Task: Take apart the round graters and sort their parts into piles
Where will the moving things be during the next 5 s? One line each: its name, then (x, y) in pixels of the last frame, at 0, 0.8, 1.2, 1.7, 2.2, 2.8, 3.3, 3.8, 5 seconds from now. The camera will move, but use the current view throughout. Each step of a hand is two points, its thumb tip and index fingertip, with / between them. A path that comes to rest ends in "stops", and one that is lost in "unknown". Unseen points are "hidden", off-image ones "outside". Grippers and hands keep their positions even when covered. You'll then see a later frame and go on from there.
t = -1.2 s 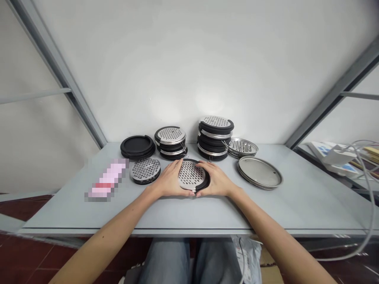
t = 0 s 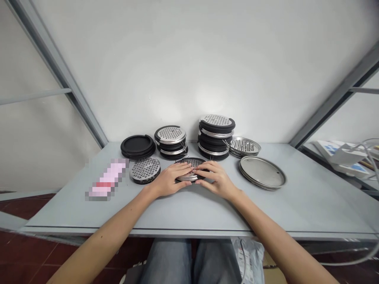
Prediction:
black plastic grater cover: (194, 167) (194, 167) (201, 167) (216, 167) (232, 158) (212, 159) (213, 167) (219, 172) hidden
round steel tray with mesh insert: hidden (189, 175) (189, 170) (178, 156) (193, 177) hidden hidden hidden hidden
left hand: (191, 183)/(195, 167) (193, 179)/(198, 167) (183, 173)/(189, 164) (155, 150)/(164, 155) (191, 184)/(196, 172) (193, 186)/(196, 171) (193, 184)/(198, 164) (198, 189)/(205, 183) unknown
right hand: (198, 182)/(193, 172) (201, 180)/(196, 170) (216, 167)/(210, 161) (236, 149)/(227, 150) (253, 143)/(245, 144) (236, 148)/(232, 146) (234, 152)/(231, 150) (238, 152)/(233, 152) (214, 163)/(206, 162)

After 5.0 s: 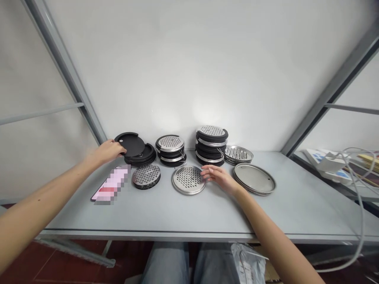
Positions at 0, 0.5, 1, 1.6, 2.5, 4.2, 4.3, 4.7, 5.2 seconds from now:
right hand: (209, 169)/(202, 168) (207, 167)/(203, 169) (206, 169)/(202, 170) (205, 170)/(202, 171) (205, 171)/(202, 172) (200, 182)/(198, 173) (200, 181)/(198, 173) (201, 180)/(198, 173) (133, 165)/(136, 156)

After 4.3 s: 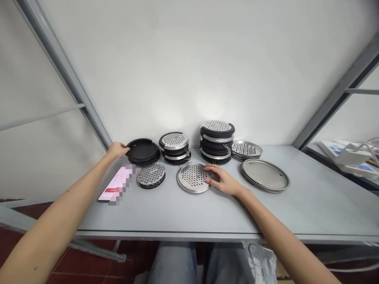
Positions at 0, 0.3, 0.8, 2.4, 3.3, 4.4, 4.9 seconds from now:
left hand: (131, 149)/(128, 151) (132, 148)/(128, 148) (132, 144)/(132, 142) (132, 146)/(133, 144) (149, 149)/(154, 147) (192, 193)/(194, 170) (190, 179)/(192, 169)
right hand: (206, 180)/(203, 170) (207, 178)/(204, 171) (137, 165)/(139, 156) (142, 164)/(142, 156) (164, 177)/(157, 174) (197, 166)/(195, 164) (195, 182)/(191, 167)

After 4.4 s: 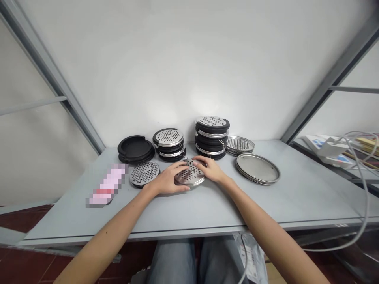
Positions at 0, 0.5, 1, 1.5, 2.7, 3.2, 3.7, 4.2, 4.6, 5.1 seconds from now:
perforated steel grater lid: (190, 172) (188, 170) (189, 171) (190, 170) (185, 167) stops
round steel tray with mesh insert: hidden (188, 175) (189, 177) (190, 175) (185, 173) (184, 171) stops
left hand: (188, 190)/(190, 167) (186, 176)/(188, 166) (188, 181)/(189, 167) (188, 180)/(191, 166) (185, 179)/(184, 160) (188, 175)/(184, 164) (189, 174)/(186, 163) (185, 169)/(181, 156) (188, 172)/(182, 158) (188, 171)/(180, 153)
right hand: (193, 163)/(191, 160) (192, 179)/(187, 164) (192, 180)/(188, 165) (192, 180)/(187, 164) (191, 177)/(185, 168) (191, 174)/(185, 167) stops

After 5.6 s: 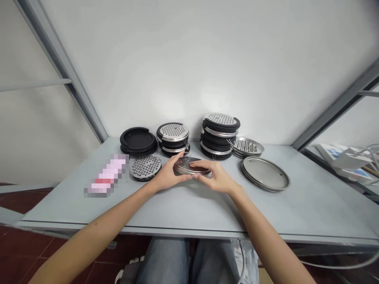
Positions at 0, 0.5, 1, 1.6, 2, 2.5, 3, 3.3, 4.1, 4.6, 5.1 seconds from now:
perforated steel grater lid: (191, 166) (192, 171) (193, 160) (201, 148) (190, 148) (188, 156) (187, 156) (188, 158) (293, 108) (250, 142) (244, 145)
round steel tray with mesh insert: (190, 172) (191, 182) (195, 180) stops
left hand: (191, 177)/(185, 152) (190, 190)/(191, 161) (186, 167)/(187, 156) (184, 162)/(177, 146) (191, 174)/(176, 142) (191, 181)/(173, 139) (190, 174)/(175, 141) (189, 174)/(178, 143) (176, 156)/(175, 146) (183, 166)/(186, 166) (183, 167)/(186, 169)
right hand: (195, 175)/(189, 167) (194, 186)/(189, 166) (201, 166)/(198, 155) (221, 152)/(218, 145) (203, 156)/(202, 152) (201, 160)/(198, 158) (208, 162)/(207, 147) (200, 171)/(194, 162) (281, 130)/(281, 125) (244, 141)/(242, 142) (241, 149)/(241, 147)

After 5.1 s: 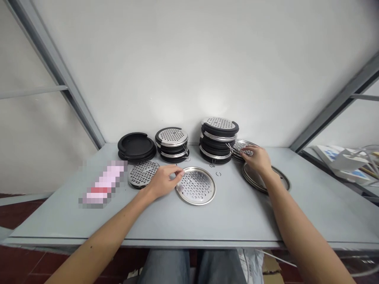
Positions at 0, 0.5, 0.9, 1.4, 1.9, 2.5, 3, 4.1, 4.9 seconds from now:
left hand: (183, 173)/(186, 175) (184, 175)/(187, 176) (190, 186)/(189, 169) (188, 198)/(189, 172) (183, 198)/(191, 175) (187, 207)/(190, 170) (188, 200)/(184, 168) (185, 208)/(187, 171) (185, 208)/(190, 173)
right hand: (241, 152)/(240, 151) (242, 156)/(238, 153) (266, 146)/(269, 135) (207, 175)/(201, 173) (216, 167)/(210, 164) (219, 174)/(218, 175) (219, 171)/(218, 174) (210, 169)/(208, 171) (207, 173)/(203, 174)

